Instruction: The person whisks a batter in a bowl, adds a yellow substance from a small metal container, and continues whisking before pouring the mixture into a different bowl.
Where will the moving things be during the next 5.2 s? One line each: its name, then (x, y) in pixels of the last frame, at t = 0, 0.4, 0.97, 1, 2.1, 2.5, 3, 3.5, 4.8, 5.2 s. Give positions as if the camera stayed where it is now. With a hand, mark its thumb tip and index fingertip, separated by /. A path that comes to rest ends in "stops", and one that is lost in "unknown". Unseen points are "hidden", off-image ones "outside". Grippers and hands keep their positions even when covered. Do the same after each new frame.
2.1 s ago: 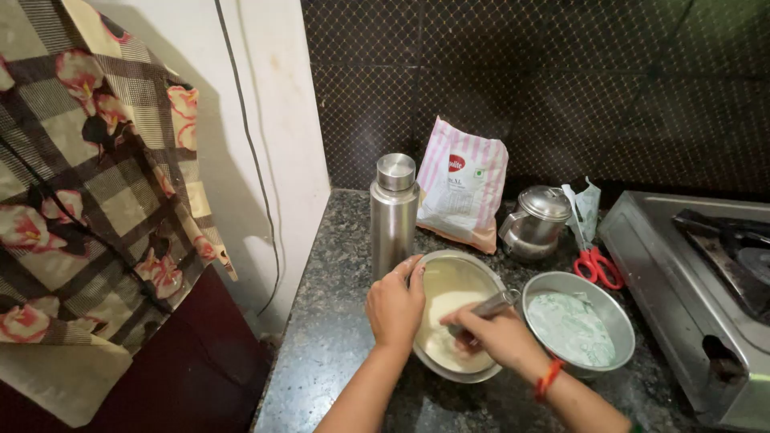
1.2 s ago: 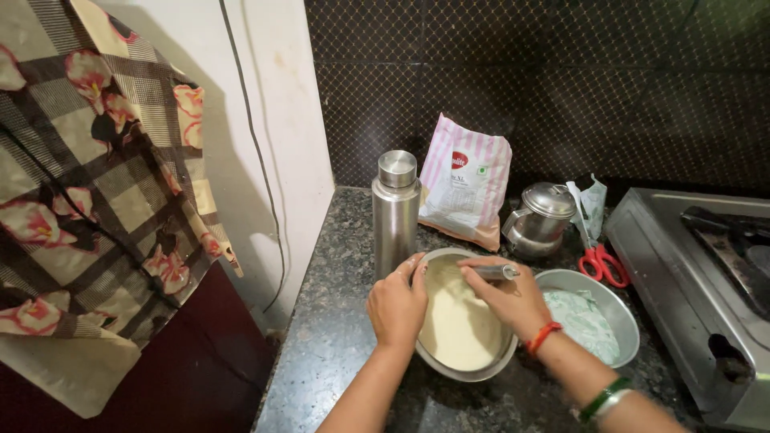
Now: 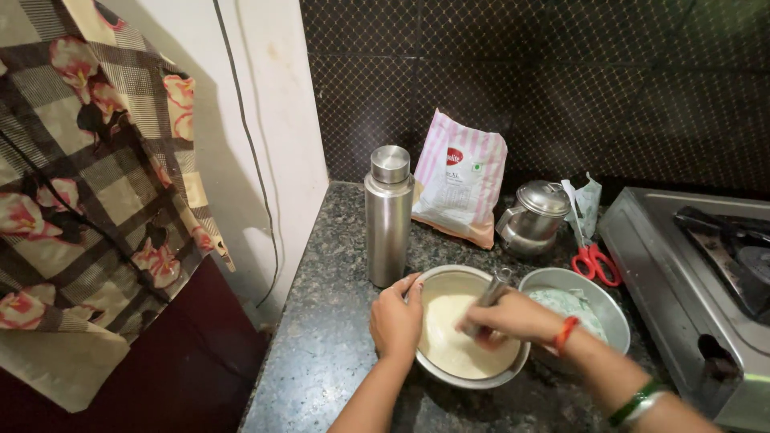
steel wire whisk: (476, 313) (458, 311) (494, 311) (500, 300) (453, 299) (454, 290) (455, 305) (479, 310) (504, 277) (493, 309)
right hand: (467, 315)/(463, 329) (448, 316)/(441, 325) (486, 319)/(489, 324) (494, 315)/(501, 317) (443, 302)/(437, 310) (449, 290)/(442, 292) (444, 312)/(439, 322) (469, 321)/(471, 330) (494, 273)/(490, 282) (524, 269)/(526, 289)

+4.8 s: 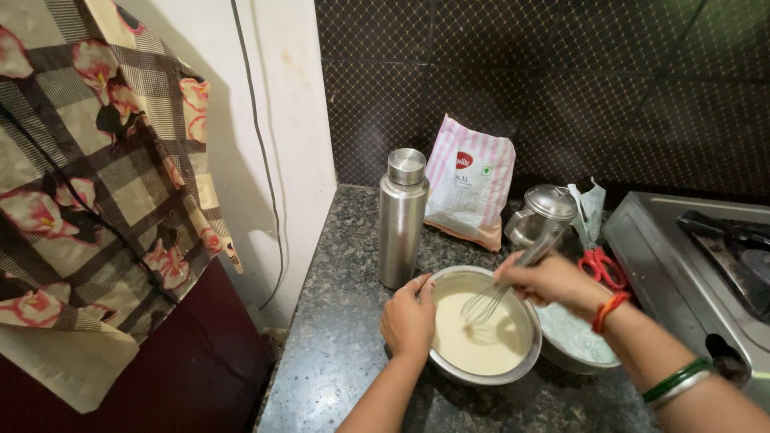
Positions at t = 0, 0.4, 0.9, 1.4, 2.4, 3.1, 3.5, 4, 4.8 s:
steel wire whisk: (510, 278) (499, 310) (507, 286) (496, 275) (461, 295) (489, 318) (489, 325) (488, 327) (493, 313)
right hand: (501, 274)/(497, 283) (530, 270)/(532, 290) (496, 288)/(510, 299) (488, 272)/(496, 282) (451, 298)/(444, 298) (483, 314)/(483, 323) (481, 319)/(478, 335) (479, 321)/(476, 334) (484, 310)/(482, 318)

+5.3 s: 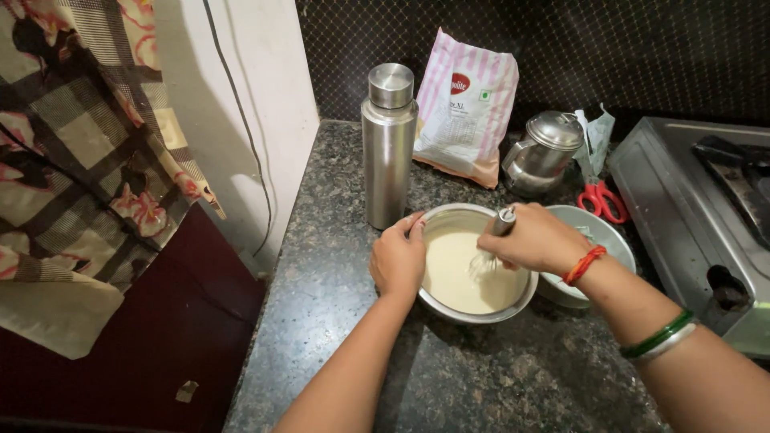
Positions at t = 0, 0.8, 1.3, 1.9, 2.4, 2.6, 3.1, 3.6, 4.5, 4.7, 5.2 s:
steel wire whisk: (493, 243) (461, 249) (464, 244) (464, 249) (465, 238) (503, 261) (488, 261) (489, 261) (464, 246) (519, 253) (510, 258)
right hand: (481, 242)/(491, 253) (455, 252)/(448, 255) (456, 247)/(446, 240) (453, 255)/(445, 253) (457, 243)/(448, 241) (489, 262)/(491, 275) (474, 267)/(472, 279) (477, 262)/(478, 273) (453, 247)/(448, 258) (505, 254)/(514, 263) (499, 257)/(501, 268)

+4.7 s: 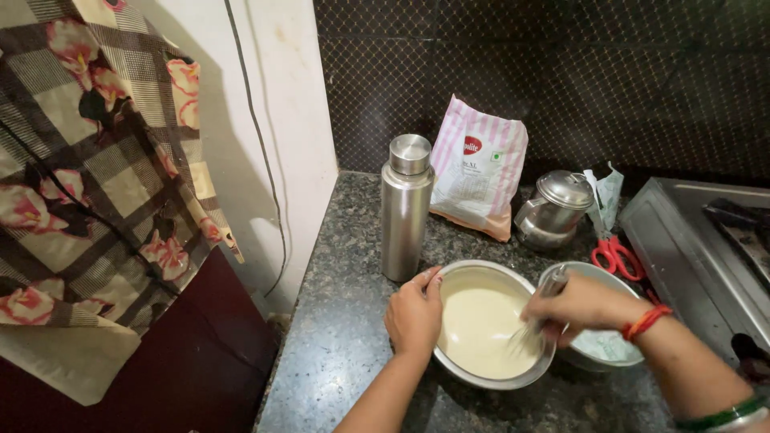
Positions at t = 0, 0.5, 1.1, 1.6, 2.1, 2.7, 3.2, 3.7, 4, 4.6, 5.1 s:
steel wire whisk: (538, 313) (528, 318) (519, 292) (514, 300) stops
small lidded steel oil pot: (555, 210) (555, 210) (555, 210) (555, 210) (556, 207) (546, 224) (550, 225) (523, 235) (513, 240) (513, 241) (535, 230)
right hand: (522, 311)/(532, 320) (517, 314)/(518, 325) (550, 260)/(543, 272) (553, 210)/(536, 220) (555, 205)/(541, 211) (582, 220)/(573, 235) (579, 188)/(581, 203) (525, 204)/(543, 214) (509, 215)/(529, 214) (510, 220)/(529, 213) (563, 189)/(559, 203)

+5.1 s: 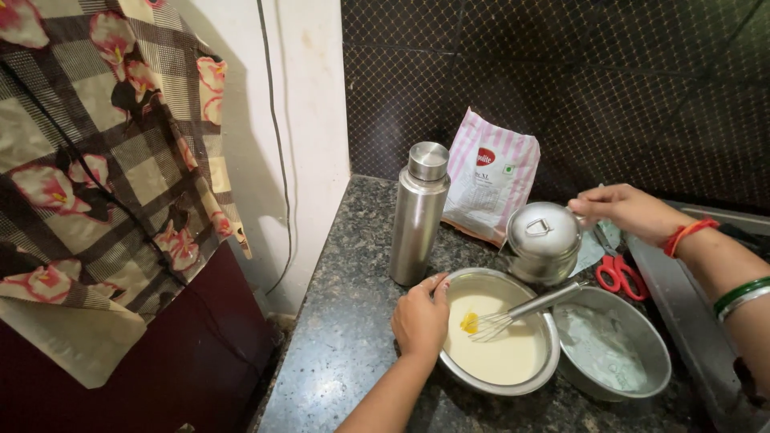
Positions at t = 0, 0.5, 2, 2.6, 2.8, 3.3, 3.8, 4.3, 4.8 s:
steel wire whisk: (521, 312) (521, 312) (525, 322) (493, 300) (518, 330) stops
right hand: (574, 205)/(569, 218) (575, 236)/(571, 250) (517, 311)/(517, 320) (488, 306)/(484, 302) (499, 329)/(499, 335) (497, 332)/(497, 337) (500, 328)/(501, 335) (493, 328)/(495, 337) (501, 330)/(499, 339)

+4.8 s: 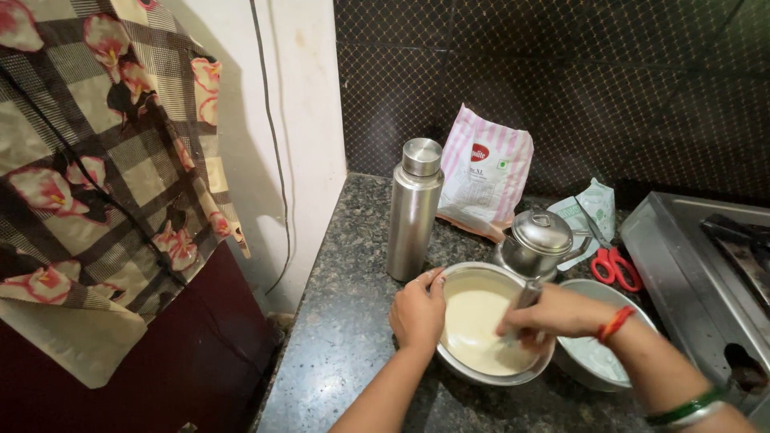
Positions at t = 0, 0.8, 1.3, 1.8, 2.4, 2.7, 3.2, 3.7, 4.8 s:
steel wire whisk: (517, 319) (497, 281) (491, 326) (519, 320) (528, 307) (481, 310) (525, 324) (484, 300) (509, 330)
right hand: (502, 320)/(500, 329) (488, 280)/(487, 276) (482, 335)/(471, 335) (506, 321)/(515, 323) (516, 304)/(532, 313) (474, 312)/(465, 316) (512, 316)/(530, 329) (480, 296)/(479, 296) (498, 324)/(499, 340)

